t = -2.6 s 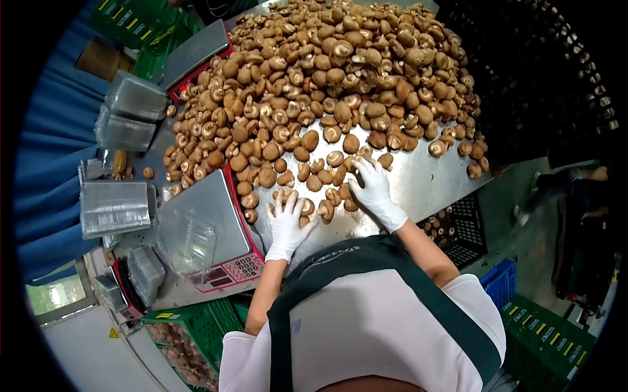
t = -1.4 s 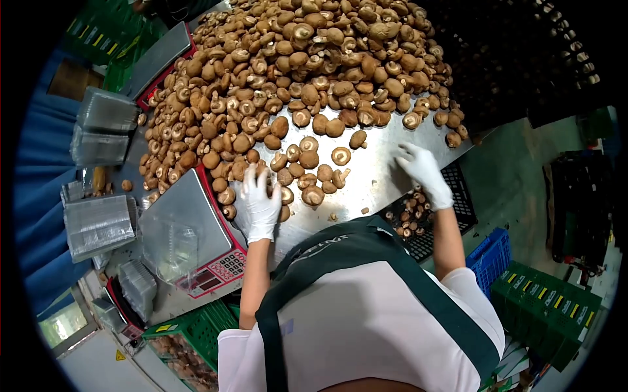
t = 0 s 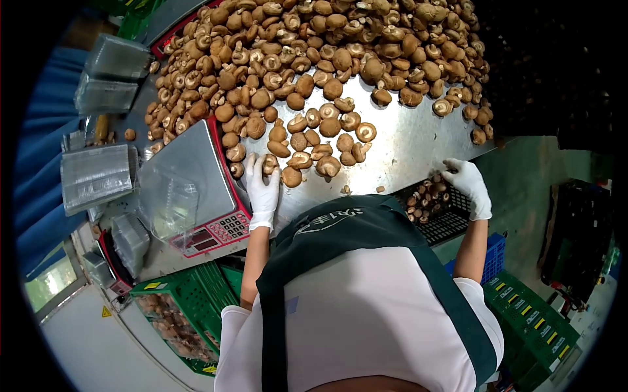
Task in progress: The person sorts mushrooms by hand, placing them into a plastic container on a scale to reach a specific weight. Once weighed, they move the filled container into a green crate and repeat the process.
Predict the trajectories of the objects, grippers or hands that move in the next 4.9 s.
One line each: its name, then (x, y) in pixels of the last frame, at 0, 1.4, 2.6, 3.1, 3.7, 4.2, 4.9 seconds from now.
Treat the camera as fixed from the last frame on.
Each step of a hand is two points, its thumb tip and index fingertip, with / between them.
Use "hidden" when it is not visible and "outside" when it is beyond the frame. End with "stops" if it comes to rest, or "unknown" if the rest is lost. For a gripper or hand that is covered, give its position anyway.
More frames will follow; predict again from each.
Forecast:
small handful of brown mushrooms: hidden hidden hidden hidden (286, 157) (282, 186) (290, 185)
left hand: (277, 171)/(263, 157) (282, 162)/(271, 145) (309, 173)/(282, 134) (307, 168)/(286, 140) (301, 169)/(278, 142) (297, 203)/(282, 175) (303, 194)/(280, 175)
right hand: (442, 172)/(446, 162) (347, 179)/(345, 159) (350, 170)/(345, 126) (338, 161)/(339, 114) (331, 163)/(334, 122) (330, 164)/(331, 120) (324, 162)/(319, 136)

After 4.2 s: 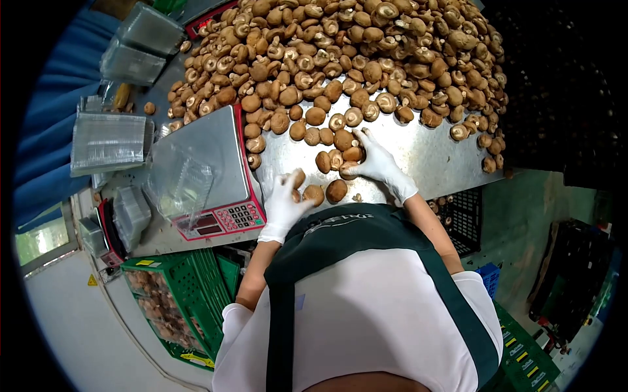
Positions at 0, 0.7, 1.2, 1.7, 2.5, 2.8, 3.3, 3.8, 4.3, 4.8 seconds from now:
small handful of brown mushrooms: (296, 184) (305, 184) (301, 178) (300, 177) (163, 178) (169, 181) (172, 184) stops
small handful of brown mushrooms: (351, 157) (347, 149) (336, 147) (351, 147) (185, 168) (195, 168) (195, 168) (195, 168) (195, 168) hidden
round brown mushroom: hidden hidden hidden hidden hidden hidden hidden (274, 119) (253, 148) (155, 219)
handful of shiitake mushrooms: hidden hidden hidden hidden (327, 195) (325, 189) (322, 180) (348, 131) (344, 140) (136, 216)
left hand: (310, 202)/(300, 173) (316, 195)/(297, 173) (310, 193)/(306, 171) (309, 193)/(301, 172) (175, 192)/(157, 175) (170, 187)/(157, 175) (200, 172)/(192, 154) (285, 138)/(283, 117) (263, 160)/(243, 139) (167, 224)/(143, 214)
right hand: (347, 170)/(354, 128) (341, 167)/(340, 141) (336, 164)/(332, 144) (345, 160)/(351, 146) (184, 193)/(176, 177) (295, 177)/(315, 145) (326, 186)/(329, 166) (349, 144)/(354, 114) (349, 143)/(353, 125) (172, 199)/(156, 177)

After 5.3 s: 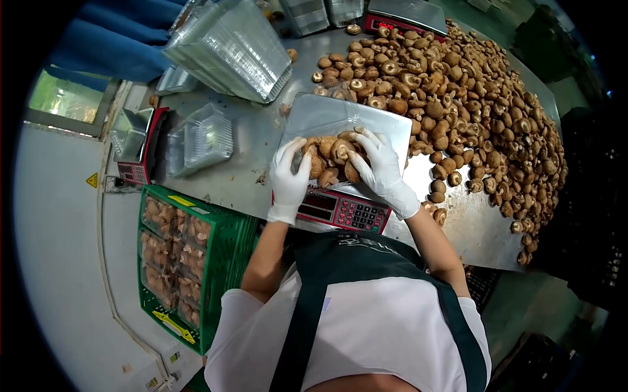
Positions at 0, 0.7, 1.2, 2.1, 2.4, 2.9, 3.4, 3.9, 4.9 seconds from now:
handful of shiitake mushrooms: (346, 153) (314, 135) (329, 136) (331, 169) (343, 181) (394, 155) (458, 198) (473, 283) hidden
left hand: (308, 157)/(303, 142) (304, 144)/(301, 132) (316, 145)/(317, 132) (312, 159)/(322, 152) (319, 165)/(329, 165) (261, 194)/(261, 192) (347, 178)/(359, 156) (371, 178)/(371, 144) (344, 146)/(336, 119)
right hand: (351, 155)/(355, 136) (334, 133)/(339, 121) (332, 156)/(333, 119) (345, 183)/(334, 139) (358, 190)/(339, 148) (400, 155)/(376, 127) (446, 205)/(456, 180) (468, 278)/(477, 281) (459, 201)/(462, 195)

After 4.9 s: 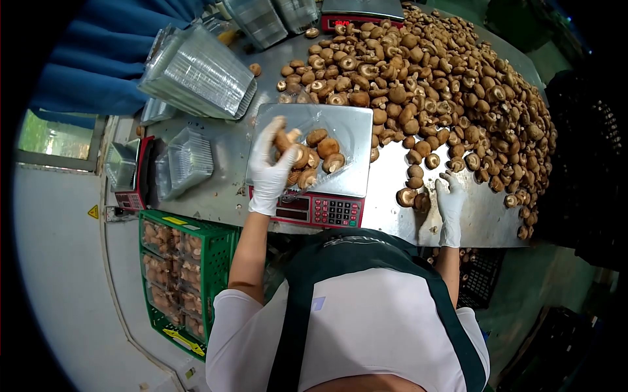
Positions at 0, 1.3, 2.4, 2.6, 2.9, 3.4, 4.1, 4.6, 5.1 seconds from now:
brown mushroom with pale stem: hidden hidden (356, 142) (349, 140) (404, 146) (411, 113) hidden hidden hidden
left hand: (295, 146)/(282, 123) (260, 134)/(253, 124) (254, 139)/(247, 129) (246, 143)/(241, 134) (294, 152)/(284, 133) (329, 174)/(321, 144) (288, 156)/(284, 137) (281, 163)/(273, 141) (270, 171)/(260, 152)
right hand: (437, 182)/(440, 176) (429, 179)/(434, 173) (367, 133)/(350, 138) (362, 128)/(345, 132) (397, 153)/(410, 140) (407, 115)/(413, 107) (435, 115)/(442, 108) (480, 90)/(479, 86) (450, 101)/(458, 93)

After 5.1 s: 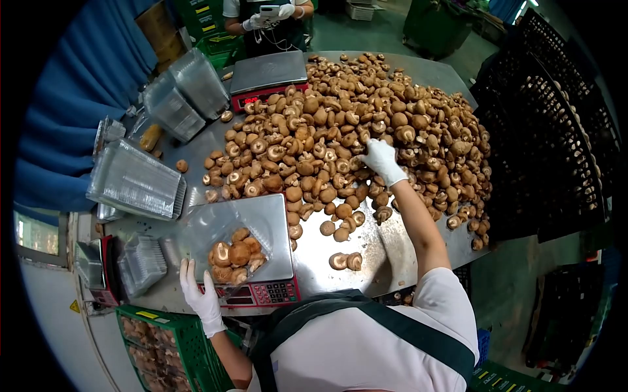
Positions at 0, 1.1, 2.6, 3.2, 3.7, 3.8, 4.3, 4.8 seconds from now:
brown shiitake mushroom: (359, 162) (229, 239) (260, 228) (222, 249) hidden hidden hidden hidden
left hand: (204, 275)/(192, 261) (185, 267)/(172, 256) (230, 256)/(223, 249) (204, 259)/(198, 252) (172, 227)/(177, 223) (160, 231)/(168, 223) (223, 293)/(221, 289) (214, 291)/(215, 288)
right hand: (361, 154)/(368, 142) (233, 242)/(229, 220) (267, 238)/(269, 219) (230, 253)/(220, 240) (284, 215)/(279, 207) (286, 217)/(282, 211) (268, 256)/(269, 260) (272, 252)/(274, 253)

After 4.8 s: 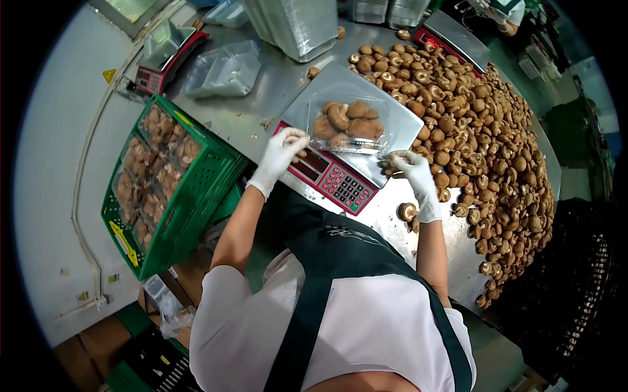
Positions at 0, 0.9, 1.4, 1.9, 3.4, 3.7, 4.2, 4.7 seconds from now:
clear plastic clamshell container: (348, 124) (348, 127) (272, 162) (190, 187) hidden hidden hidden hidden
clear plastic clamshell container: (224, 71) (224, 71) (224, 71) (224, 71) (228, 68) (235, 69) (228, 61) (208, 22)
left hand: (306, 140)/(305, 138) (320, 136)/(313, 123) (234, 172)/(217, 168) (172, 206)/(176, 178) (238, 73)/(238, 73) (247, 70)/(241, 68) (229, 58)/(224, 59) (232, 56)/(229, 51)
right hand: (393, 154)/(389, 157) (381, 147)/(386, 139) (316, 164)/(325, 158) (218, 214)/(217, 194) (336, 216)/(337, 214) (359, 234)/(359, 230) (378, 236)/(375, 233) (402, 232)/(429, 230)

